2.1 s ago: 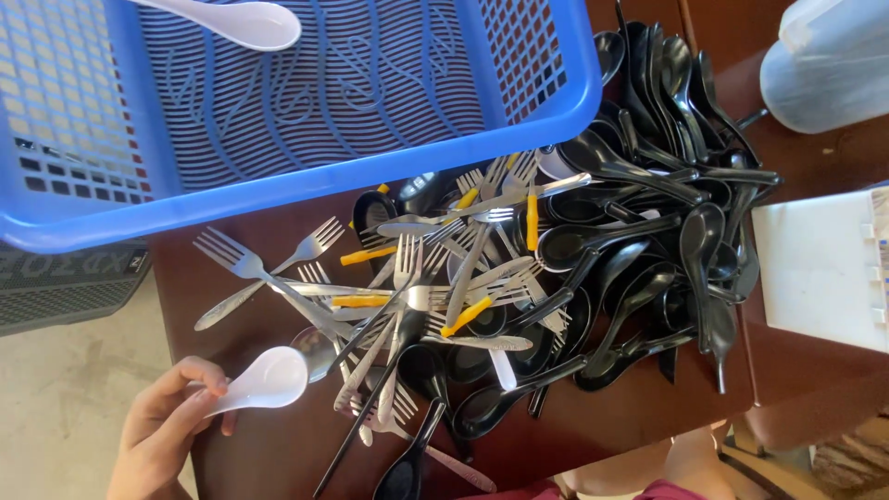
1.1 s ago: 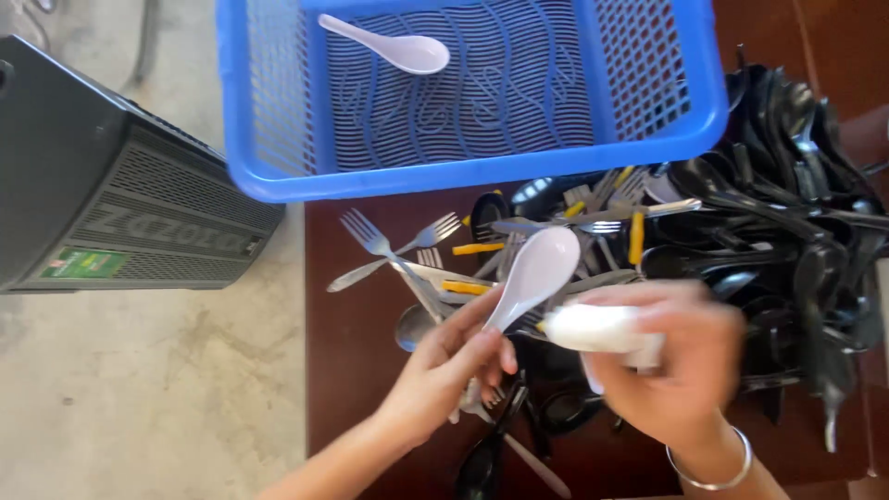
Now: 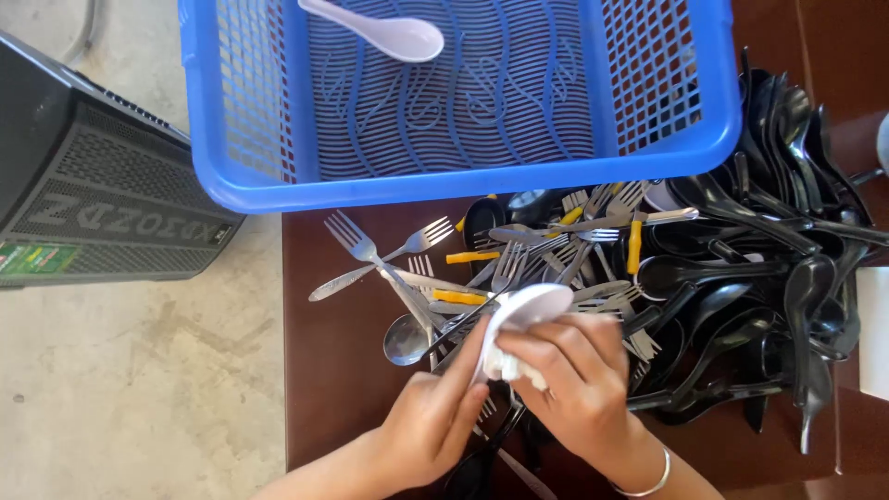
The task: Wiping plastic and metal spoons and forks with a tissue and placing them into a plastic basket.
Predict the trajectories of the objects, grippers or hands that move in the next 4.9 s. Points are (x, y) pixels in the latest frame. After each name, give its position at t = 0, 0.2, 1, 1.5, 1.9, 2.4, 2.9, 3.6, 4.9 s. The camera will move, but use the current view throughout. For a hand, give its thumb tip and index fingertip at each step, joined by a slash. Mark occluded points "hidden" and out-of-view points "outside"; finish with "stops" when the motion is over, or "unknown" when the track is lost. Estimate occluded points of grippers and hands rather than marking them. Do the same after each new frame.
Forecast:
white plastic soup spoon: (517, 311) (548, 349) (496, 373) (439, 298) (459, 159) (479, 80) stops
crumpled white tissue: (511, 364) (632, 356) (524, 380) (542, 396) (745, 383) (792, 307) (888, 333) (618, 345) (657, 334)
black plastic soup spoon: (690, 274) (690, 274) (690, 274) (690, 274) (690, 274) (690, 274) (646, 272) (590, 390) (686, 280)
left hand: (486, 394)/(481, 316) (495, 417)/(498, 335) (494, 432)/(488, 362) (432, 288)/(441, 269) (501, 177)/(434, 54) (629, 347)/(666, 312) (621, 312)/(619, 286) (594, 426)/(604, 398) (623, 287)/(663, 269)
right hand: (513, 346)/(527, 335) (561, 355)/(608, 335) (502, 378)/(514, 356) (512, 401)/(528, 404) (715, 356)/(715, 346) (878, 313)/(825, 304) (833, 309)/(824, 315) (608, 376)/(592, 317) (639, 314)/(677, 300)

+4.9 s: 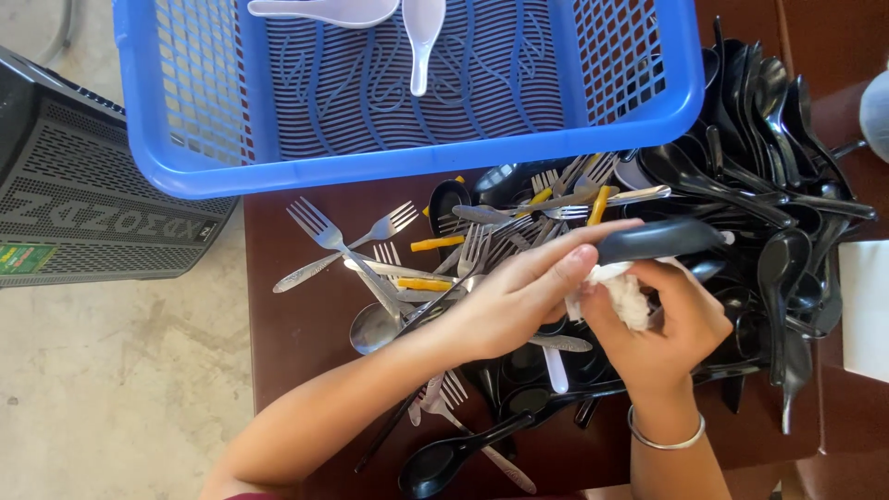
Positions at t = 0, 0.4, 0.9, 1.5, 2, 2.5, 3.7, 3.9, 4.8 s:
crumpled white tissue: (620, 293) (668, 281) (667, 263) (580, 260) (667, 293) (627, 289) (444, 306) (427, 284) hidden
black plastic soup spoon: (650, 242) (654, 246) (632, 232) (619, 209) (666, 246) (636, 236) (453, 230) (469, 215) (428, 220)
left hand: (581, 244)/(623, 228) (596, 268)/(647, 242) (592, 259)/(628, 255) (552, 242)/(576, 273) (589, 274)/(614, 239) (549, 256)/(585, 239) (441, 284)/(455, 223) (448, 296)/(475, 225) (369, 276)/(431, 255)
right hand: (602, 275)/(638, 258) (660, 269)/(694, 276) (626, 238)/(647, 233) (581, 283)/(590, 230) (601, 275)/(644, 259) (573, 279)/(603, 260) (447, 327)/(433, 325) (448, 281)/(437, 268) (393, 302)/(378, 284)

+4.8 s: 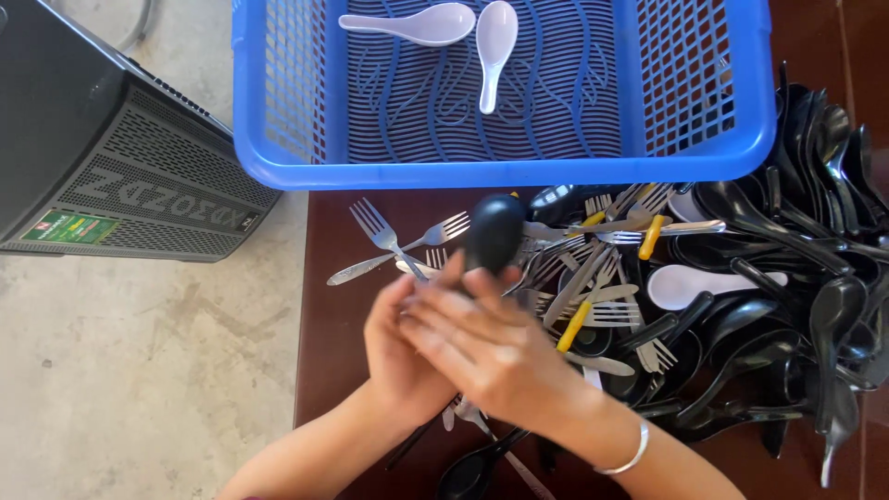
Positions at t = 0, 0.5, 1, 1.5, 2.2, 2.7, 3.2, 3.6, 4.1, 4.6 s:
crumpled white tissue: hidden hidden (760, 333) (762, 300) (668, 304) (545, 283) (733, 301) (585, 269) (675, 248) (572, 306)
black plastic soup spoon: (490, 243) (446, 263) (445, 102) (460, 59) stops
black plastic soup spoon: (502, 224) (502, 224) (502, 224) (502, 224) (517, 296) (518, 263) (653, 305) (607, 233) (610, 249) hidden
left hand: (419, 290)/(479, 274) (400, 312)/(422, 250) (470, 193)/(492, 129) (480, 216)/(497, 184) (509, 257)/(496, 269) (521, 268)/(498, 262) (572, 346)/(576, 337) (550, 303)/(569, 310) (548, 300)/(550, 286) (553, 306)/(524, 299)
right hand: (445, 319)/(432, 300) (566, 386)/(528, 358) (684, 279)/(676, 258) (686, 255)/(695, 231) (695, 287)/(641, 238) (541, 284)/(557, 199) (665, 273)/(650, 258) (597, 243)/(559, 229) (669, 234)/(673, 206) (591, 313)/(588, 282)

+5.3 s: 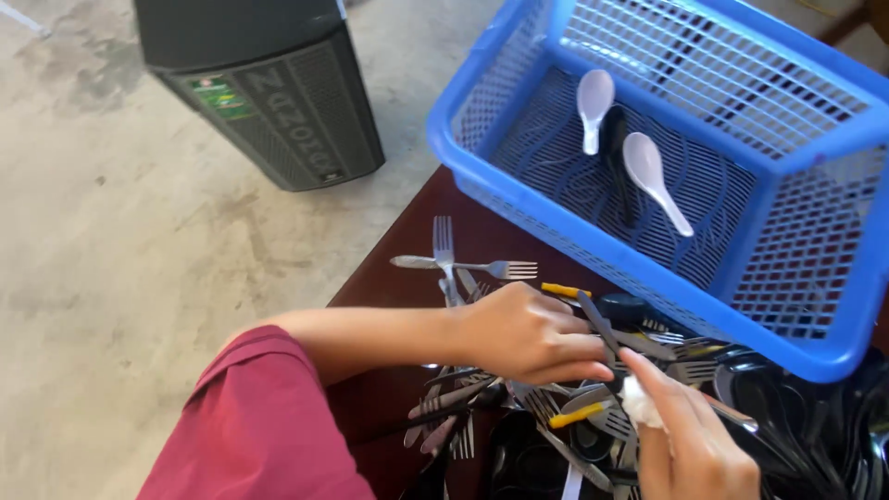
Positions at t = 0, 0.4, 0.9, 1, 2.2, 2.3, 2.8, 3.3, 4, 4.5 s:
crumpled white tissue: (640, 401) (723, 391) (661, 365) (694, 371) (865, 436) (828, 418) (712, 376) (692, 377) (683, 398) (594, 354)
black plastic soup spoon: hidden (662, 345) (705, 343) (735, 347) (605, 198) stops
long-handled black spoon: (438, 412) (438, 412) (438, 412) (438, 412) (438, 412) (438, 412) (438, 412) (438, 412) (501, 380) (560, 350)
left hand: (603, 374)/(598, 346) (604, 355)/(599, 344) (600, 344)/(597, 331) (600, 342)/(597, 324) (552, 225)/(568, 168) (572, 266)/(595, 207) (535, 371)/(534, 353) (527, 420)/(537, 394) (550, 394)/(576, 395) (588, 313)/(599, 297)
right hand: (652, 396)/(634, 349) (678, 363)/(695, 328) (666, 339)/(653, 310) (688, 344)/(673, 318) (867, 402)/(808, 403) (822, 383)/(778, 379) (675, 355)/(680, 345) (664, 355)/(669, 345) (636, 389)/(631, 370) (612, 334)/(593, 317)

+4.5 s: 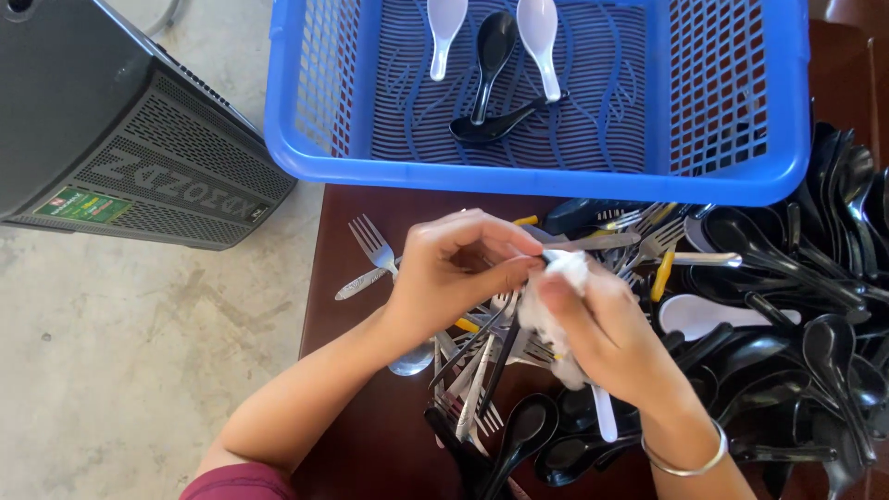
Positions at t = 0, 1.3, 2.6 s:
crumpled white tissue: (556, 303) (767, 271) (581, 299)
long-handled black spoon: (511, 333) (657, 282) (643, 276)
left hand: (529, 269)/(534, 247) (545, 323)/(582, 345) (532, 328)/(539, 354)
right hand: (562, 278)/(540, 262) (740, 237)/(723, 228) (564, 287)/(636, 203)

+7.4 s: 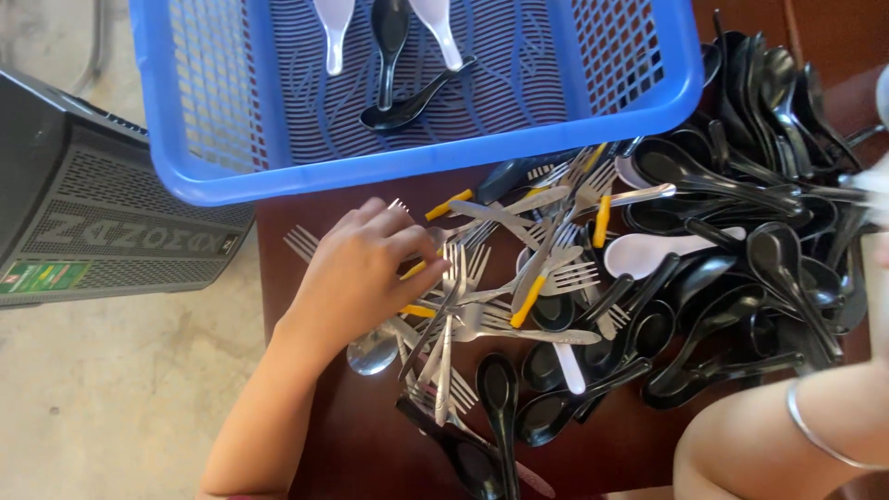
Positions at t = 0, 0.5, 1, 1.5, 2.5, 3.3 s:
crumpled white tissue: hidden hidden hidden (537, 264) (567, 224) (563, 201)
black plastic soup spoon: (499, 403) (499, 403) (497, 419) (527, 339) (510, 249) (503, 215)
left hand: (440, 265)/(429, 254) (509, 344)/(504, 324) (476, 422)/(511, 391) (468, 294)/(463, 281) (520, 346)/(519, 351) (497, 313)/(479, 327)

